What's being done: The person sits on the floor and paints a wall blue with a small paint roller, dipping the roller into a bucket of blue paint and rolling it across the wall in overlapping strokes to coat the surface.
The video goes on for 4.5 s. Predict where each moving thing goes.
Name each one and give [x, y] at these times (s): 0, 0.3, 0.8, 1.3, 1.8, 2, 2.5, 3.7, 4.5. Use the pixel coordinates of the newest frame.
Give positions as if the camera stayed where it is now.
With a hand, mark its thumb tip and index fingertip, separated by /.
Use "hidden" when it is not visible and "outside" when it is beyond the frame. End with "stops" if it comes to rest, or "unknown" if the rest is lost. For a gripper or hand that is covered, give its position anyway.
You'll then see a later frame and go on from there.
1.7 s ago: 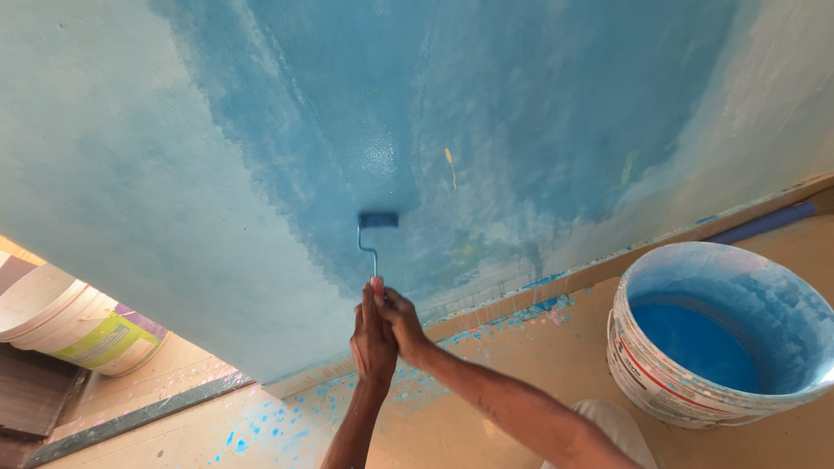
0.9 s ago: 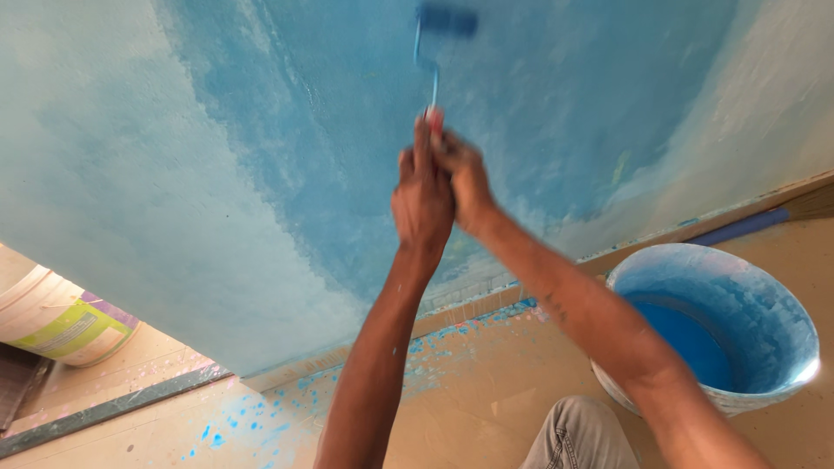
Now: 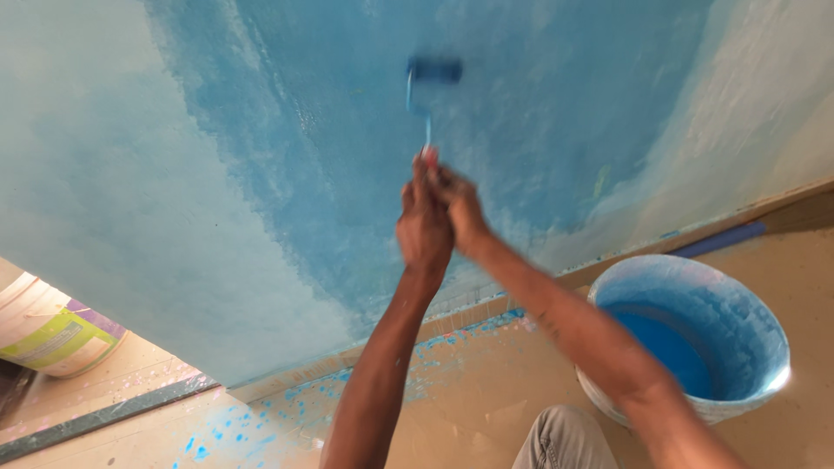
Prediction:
small blue paint roller with red handle: [429, 141] [449, 71] [397, 272] [378, 235] [349, 210] [377, 268] [335, 177] [265, 73] [305, 259]
left hand: [431, 190]/[411, 158] [458, 135]/[434, 98] [394, 314]/[382, 283] [403, 269]/[372, 254] [374, 249]/[342, 231] [393, 303]/[370, 286] [355, 221]/[324, 201] [302, 132]/[254, 102] [315, 296]/[291, 274]
right hand: [432, 175]/[421, 168] [455, 111]/[441, 116] [397, 298]/[387, 292] [388, 259]/[380, 256] [360, 240]/[354, 236] [384, 291]/[376, 289] [342, 211]/[336, 200] [275, 116]/[268, 114] [306, 286]/[299, 279]

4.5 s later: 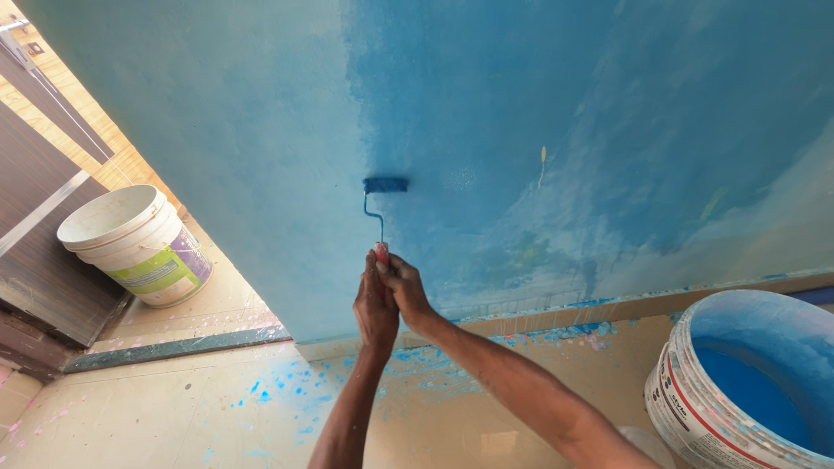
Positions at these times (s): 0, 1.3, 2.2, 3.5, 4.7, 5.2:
small blue paint roller with red handle: [382, 237] [411, 232] [382, 126] [419, 298] [422, 312] [437, 274]
left hand: [385, 273]/[368, 249] [421, 270]/[400, 247] [397, 177]/[367, 149] [429, 333]/[410, 313] [426, 347]/[411, 322] [442, 311]/[425, 288]
right hand: [379, 263]/[371, 255] [410, 257]/[404, 250] [379, 157]/[372, 153] [417, 321]/[412, 315] [420, 334]/[411, 331] [436, 300]/[428, 293]

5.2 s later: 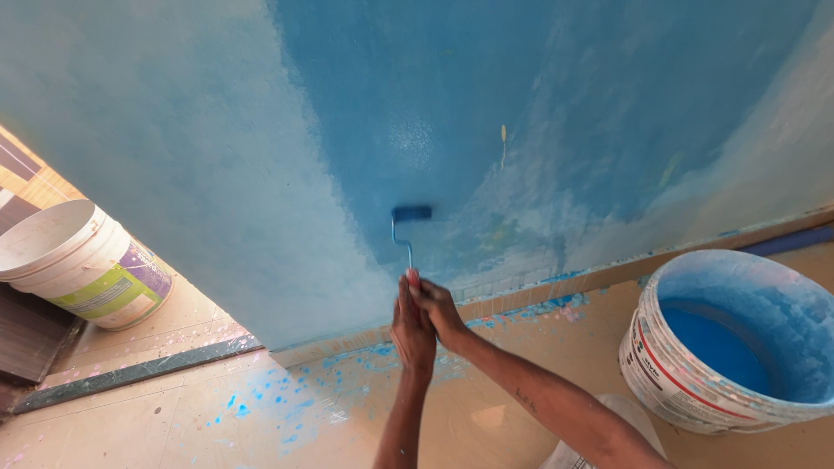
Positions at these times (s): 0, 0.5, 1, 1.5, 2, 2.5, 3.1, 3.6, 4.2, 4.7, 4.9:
small blue paint roller with red handle: [410, 263] [394, 244] [422, 288] [412, 240] [391, 296] [441, 246] [434, 268] [416, 294] [448, 265] [458, 239] [456, 238]
left hand: [419, 300]/[400, 279] [421, 280]/[389, 264] [436, 321]/[414, 302] [418, 281]/[400, 257] [388, 333]/[377, 306] [429, 287]/[429, 255] [423, 309]/[419, 277] [411, 332]/[401, 308] [450, 300]/[435, 275] [459, 278]/[443, 252] [459, 276]/[441, 250]
right hand: [412, 289]/[404, 283] [419, 284]/[422, 271] [427, 303]/[413, 301] [413, 268]/[403, 265] [385, 316]/[378, 315] [437, 271]/[423, 264] [428, 292]/[417, 284] [411, 316]/[402, 312] [446, 287]/[436, 284] [458, 263]/[447, 261] [453, 262]/[443, 261]

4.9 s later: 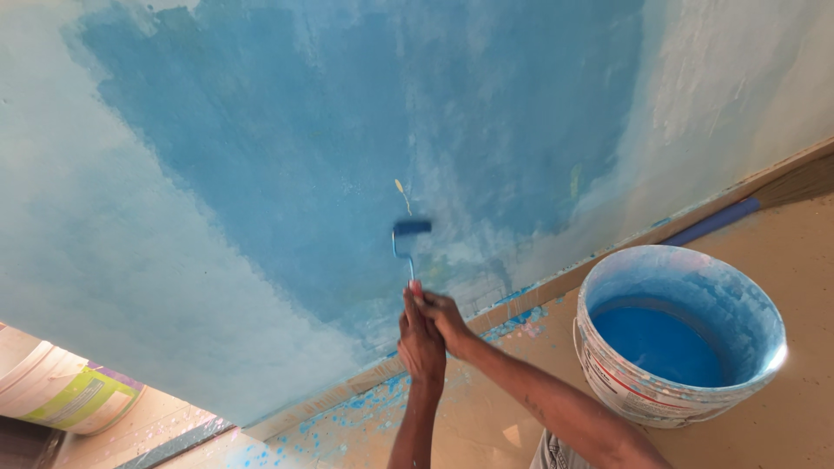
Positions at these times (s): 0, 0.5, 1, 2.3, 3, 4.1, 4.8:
small blue paint roller with red handle: [413, 275] [413, 210] [415, 92] [341, 98] [352, 143] [368, 87] [245, 84]
left hand: [423, 311]/[401, 290] [426, 250]/[400, 227] [435, 138]/[405, 112] [369, 150]/[333, 124] [374, 185]/[344, 161] [432, 95]/[373, 86] [298, 160]/[245, 115]
right hand: [415, 299]/[405, 299] [416, 237]/[406, 238] [423, 125]/[413, 130] [354, 133]/[348, 146] [361, 172]/[357, 184] [384, 99]/[397, 108] [263, 116]/[262, 130]

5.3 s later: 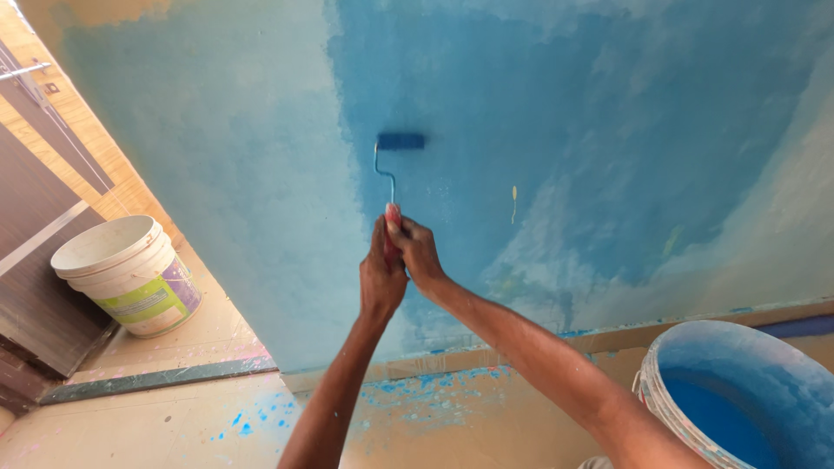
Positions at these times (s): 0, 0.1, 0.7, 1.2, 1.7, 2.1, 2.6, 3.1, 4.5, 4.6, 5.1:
small blue paint roller with red handle: [394, 198] [396, 231] [388, 180] [367, 103] [390, 227] [407, 303] [382, 219] [363, 164] [367, 173] [359, 135] [351, 103]
left hand: [390, 250]/[377, 216] [396, 278]/[384, 245] [394, 233]/[377, 201] [372, 169]/[352, 124] [398, 276]/[381, 246] [412, 341]/[399, 317] [393, 262]/[373, 237] [368, 216]/[350, 186] [374, 225]/[355, 194] [366, 192]/[348, 157] [359, 166]/[340, 126]
right hand: [390, 222]/[383, 234] [395, 252]/[389, 262] [387, 205]/[380, 210] [366, 133]/[356, 144] [389, 253]/[384, 251] [406, 324]/[402, 323] [382, 243]/[377, 242] [360, 191]/[353, 198] [365, 200]/[361, 207] [357, 163]/[352, 170] [349, 133]/[343, 141]

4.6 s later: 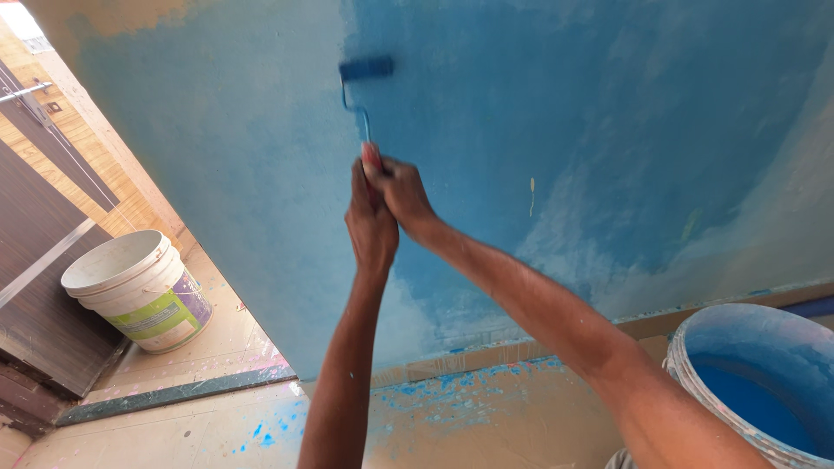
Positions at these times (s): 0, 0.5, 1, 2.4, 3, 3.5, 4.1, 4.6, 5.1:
small blue paint roller with red handle: [367, 137] [359, 104] [394, 247] [414, 326] [418, 349] [416, 352] [414, 381] [374, 372] [425, 361]
left hand: [377, 194]/[357, 159] [369, 168]/[349, 129] [401, 291]/[385, 265] [422, 369]/[407, 344] [427, 386]/[410, 363] [424, 389]/[408, 366] [415, 419]/[398, 395] [358, 418]/[354, 381] [409, 395]/[402, 366]
right hand: [367, 165]/[361, 172] [359, 135]/[352, 143] [394, 271]/[389, 277] [414, 349]/[407, 352] [416, 370]/[412, 370] [414, 372]/[409, 370] [401, 396]/[396, 404] [362, 377]/[351, 388] [415, 365]/[399, 373]

